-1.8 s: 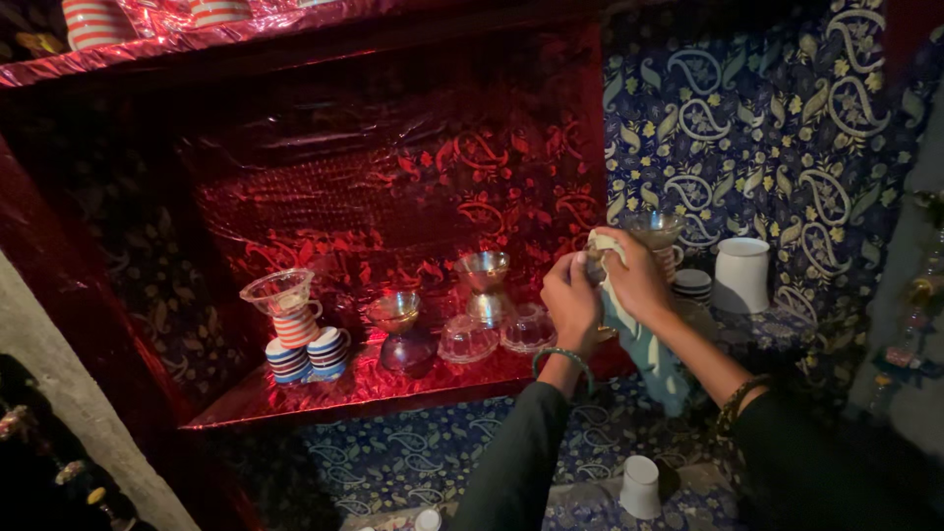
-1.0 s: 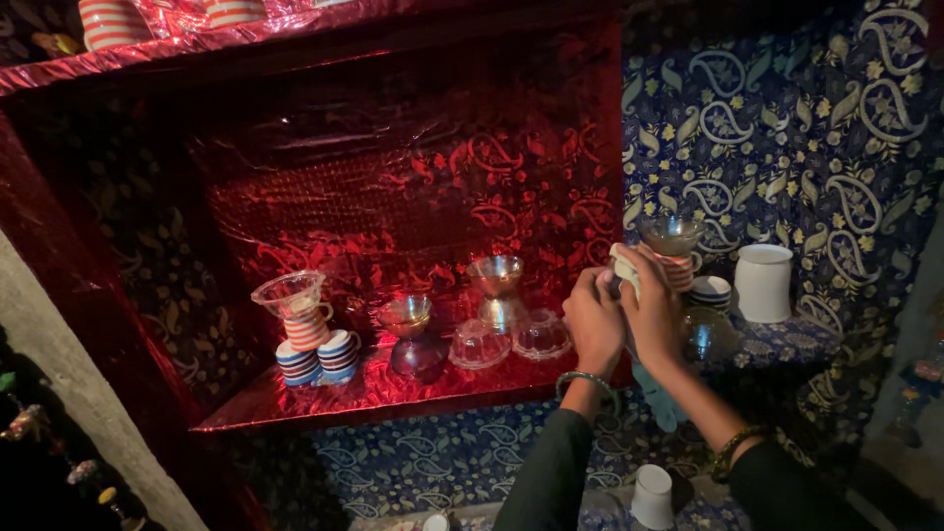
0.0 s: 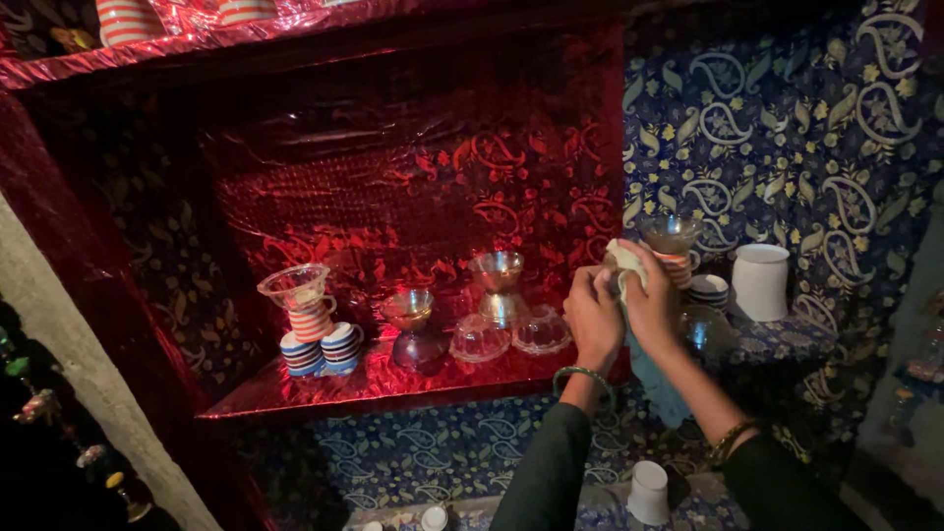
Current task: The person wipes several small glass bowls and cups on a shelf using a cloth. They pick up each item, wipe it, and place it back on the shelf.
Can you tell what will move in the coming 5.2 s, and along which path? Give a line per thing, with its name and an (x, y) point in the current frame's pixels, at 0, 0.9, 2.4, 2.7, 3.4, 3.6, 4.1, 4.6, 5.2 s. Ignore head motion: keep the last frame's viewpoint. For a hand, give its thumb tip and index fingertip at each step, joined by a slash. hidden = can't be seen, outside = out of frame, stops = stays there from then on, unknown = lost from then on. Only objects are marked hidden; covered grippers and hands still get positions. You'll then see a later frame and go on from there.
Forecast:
pale wiping cloth: (643, 354) (616, 271) (612, 262) (601, 262) (637, 331) (622, 259) (642, 338) (645, 344) (614, 249)
small clear glass bowl: (614, 274) (606, 279) (591, 260) (588, 262) (606, 265) (604, 260) (609, 259) (607, 257) (601, 255)
left hand: (603, 271)/(604, 274) (595, 268)/(601, 268) (572, 251)/(581, 252) (570, 253)/(580, 255) (588, 251)/(598, 251) (585, 249)/(596, 250) (587, 249)/(601, 246) (580, 251)/(596, 246) (590, 245)/(614, 247)
right hand: (628, 273)/(619, 243) (618, 293)/(607, 254) (622, 269)/(612, 220) (620, 288)/(600, 237) (626, 266)/(612, 222) (630, 277)/(619, 228) (630, 267)/(628, 224) (630, 250)/(632, 221) (623, 270)/(608, 229)

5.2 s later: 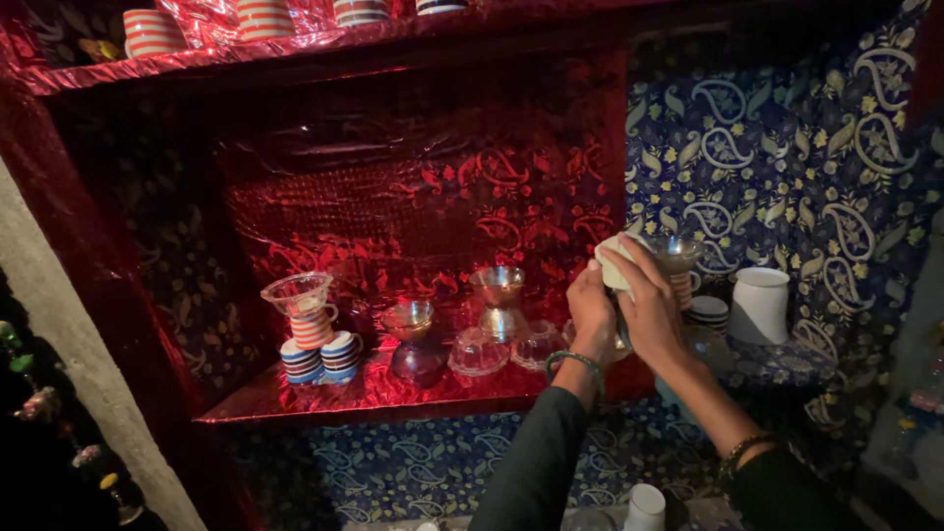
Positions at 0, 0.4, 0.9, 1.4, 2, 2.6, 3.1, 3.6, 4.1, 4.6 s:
pale wiping cloth: (614, 265) (611, 269) (616, 282) (610, 282) (632, 328) (647, 359) (602, 273) (616, 284) (648, 386) (615, 279)
left hand: (591, 262)/(614, 264) (596, 268)/(613, 264) (583, 263)/(607, 262) (579, 268)/(601, 263) (593, 263)/(613, 264) (605, 270)/(616, 269) (586, 269)/(600, 270) (579, 264)/(595, 270) (605, 287)/(598, 277) (606, 297)/(600, 277)
right hand: (622, 286)/(608, 246) (623, 296)/(608, 250) (625, 302)/(621, 255) (619, 306)/(610, 261) (634, 286)/(629, 240) (620, 271)/(625, 248) (618, 296)/(592, 258) (619, 304)/(618, 254) (620, 301)/(621, 265) (626, 301)/(617, 256)

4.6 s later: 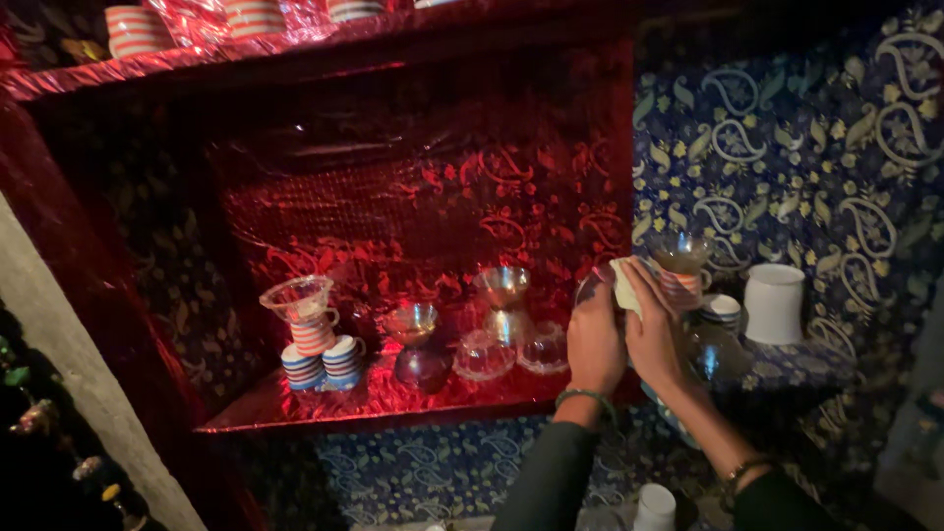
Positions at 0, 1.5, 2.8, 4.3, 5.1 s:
pale wiping cloth: (625, 288) (618, 285) (610, 276) (626, 289) (648, 363)
left hand: (616, 307)/(610, 286) (613, 314)/(613, 313) (609, 308)/(609, 293) (614, 302)/(613, 283) (616, 312)/(619, 286)
right hand: (638, 310)/(627, 263) (625, 305)/(614, 267) (621, 292)/(614, 253) (629, 297)/(631, 264) (627, 277)/(625, 263)

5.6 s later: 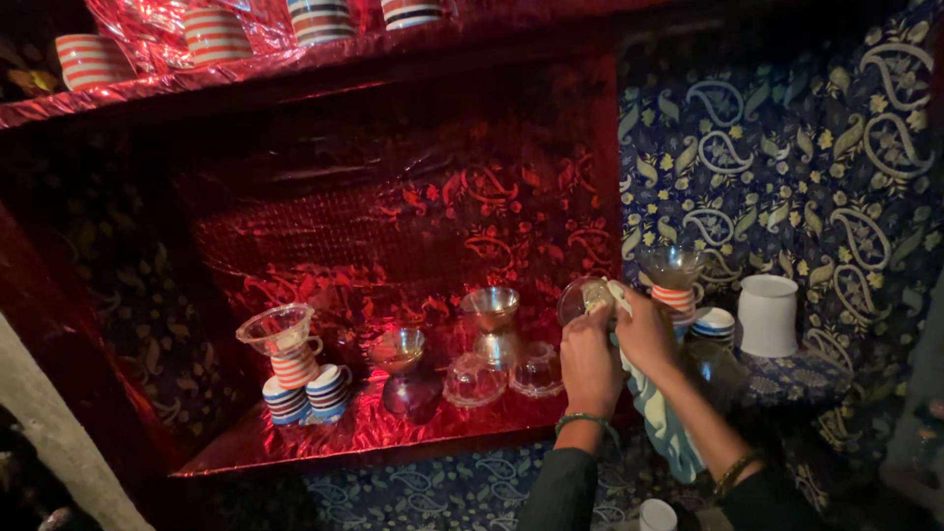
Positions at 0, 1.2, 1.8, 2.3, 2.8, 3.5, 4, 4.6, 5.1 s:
pale wiping cloth: (643, 386) (632, 380) (631, 374) (638, 380) (641, 382) (727, 357) (769, 365) (742, 343) (723, 344)
small clear glass bowl: (588, 304) (581, 304) (584, 300) (589, 301) (592, 301) (703, 318) (732, 329) (711, 343) (702, 358)
left hand: (605, 330)/(609, 305) (598, 326)/(603, 305) (599, 327)/(605, 309) (605, 336)/(608, 319) (597, 335)/(603, 309) (694, 349)/(702, 322) (729, 338)/(712, 304) (701, 335)/(675, 322) (702, 350)/(685, 356)
right hand: (619, 304)/(615, 282) (613, 288)/(604, 274) (617, 296)/(607, 276) (622, 291)/(616, 275) (629, 303)/(624, 281) (753, 322)/(756, 289) (793, 337)/(795, 304) (754, 366)/(742, 315) (742, 364)/(723, 323)

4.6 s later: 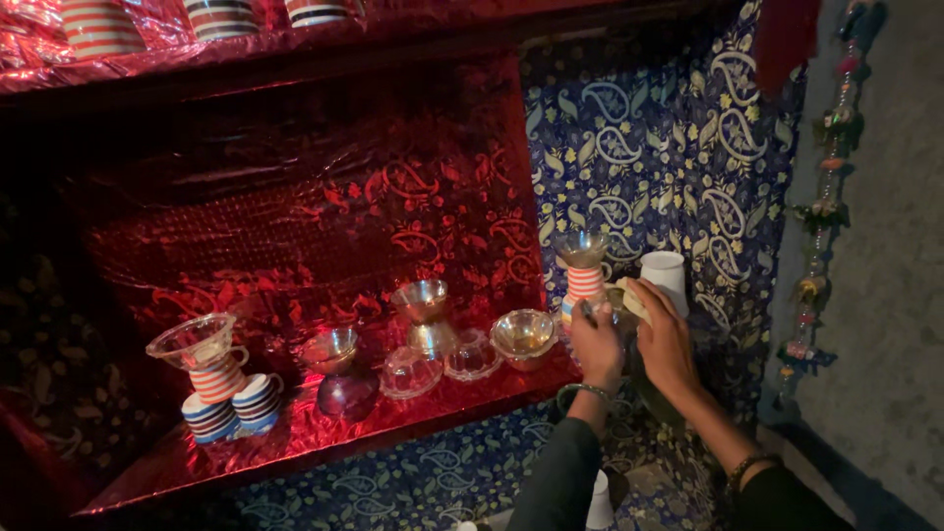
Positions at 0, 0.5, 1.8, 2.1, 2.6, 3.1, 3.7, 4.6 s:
pale wiping cloth: (636, 304) (622, 308) (651, 341) (651, 345) (650, 334) (646, 341) (644, 336) (664, 325)
smoky flared glass bowl: (581, 248) (581, 248) (619, 258) (621, 256) (623, 243) (618, 247) (616, 247) (649, 238)
orange and white striped cup: (584, 282) (584, 282) (591, 274) (591, 276) (587, 266) (576, 277) (587, 271) (619, 255)
left hand: (605, 303)/(584, 295) (607, 316)/(594, 324) (592, 290)/(595, 265) (595, 296)/(598, 268) (585, 283)/(575, 239) (579, 289)/(569, 254) (579, 286)/(579, 249) (621, 270)/(604, 236)
right hand: (647, 323)/(633, 279) (638, 324)/(621, 290) (627, 279)/(631, 263) (629, 274)/(638, 264) (638, 261)/(647, 251) (635, 267)/(643, 255) (636, 268)/(641, 255) (668, 262)/(674, 248)

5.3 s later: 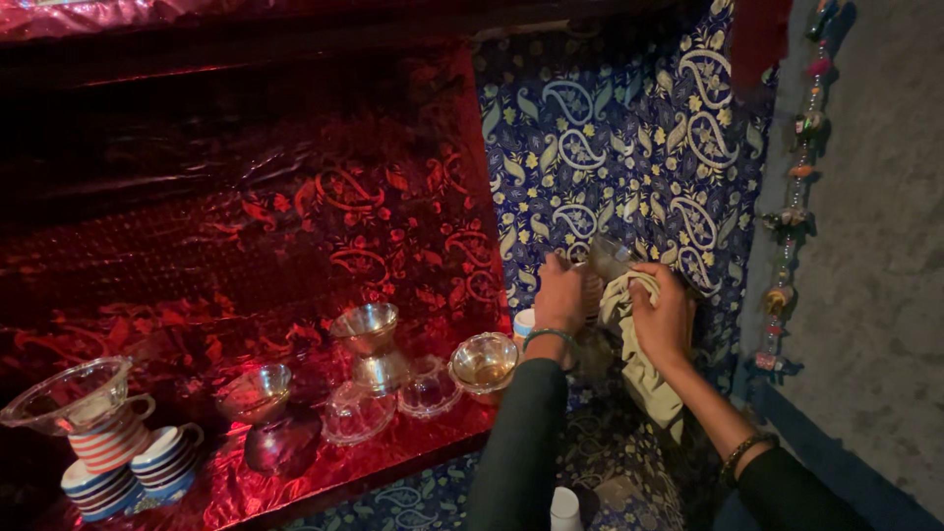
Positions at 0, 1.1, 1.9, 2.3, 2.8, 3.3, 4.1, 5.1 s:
pale wiping cloth: (634, 351) (639, 353) (718, 405) (739, 406) (717, 357) (690, 333) (683, 326) (606, 376)
smoky flared glass bowl: (611, 257) (619, 253) (695, 286) (716, 281) (703, 242) (673, 232) (676, 229) (564, 276)
orange and white striped cup: (588, 286) (593, 281) (626, 309) (635, 285) (649, 251) (637, 247) (637, 250) (633, 269)
left hand: (577, 284)/(570, 266) (599, 299)/(579, 251) (604, 283)/(601, 298) (646, 291)/(613, 251) (653, 252)/(615, 241) (649, 262)/(606, 226) (657, 264)/(613, 242) (537, 287)/(539, 259)
right hand: (633, 282)/(640, 268) (637, 279)/(641, 265) (717, 324)/(723, 303) (736, 318)/(743, 297) (720, 282)/(727, 263) (692, 269)/(697, 250) (692, 263)/(698, 245) (592, 306)/(591, 288)

